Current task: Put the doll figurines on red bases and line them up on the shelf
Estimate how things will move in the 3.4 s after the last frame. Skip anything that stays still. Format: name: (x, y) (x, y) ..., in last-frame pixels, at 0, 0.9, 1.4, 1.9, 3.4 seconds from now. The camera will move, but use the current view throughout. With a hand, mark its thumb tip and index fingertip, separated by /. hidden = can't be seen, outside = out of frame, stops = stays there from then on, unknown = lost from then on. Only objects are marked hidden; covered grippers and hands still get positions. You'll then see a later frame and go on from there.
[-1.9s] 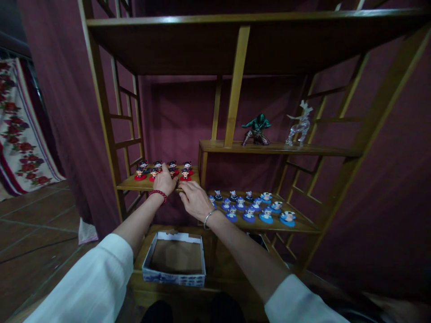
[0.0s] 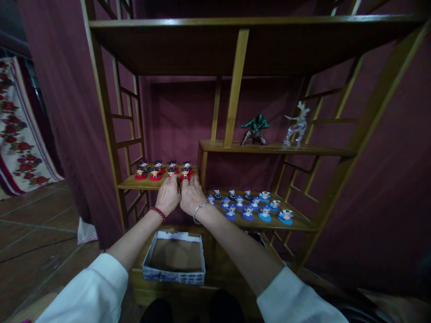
left hand: (179, 186)/(182, 180) (182, 181)/(182, 179) (183, 182)/(183, 179) (183, 182)/(183, 180) (189, 231)/(192, 219)
right hand: (186, 195)/(185, 185) (185, 194)/(184, 180) (185, 194)/(184, 182) (185, 194)/(184, 182) (188, 239)/(185, 220)

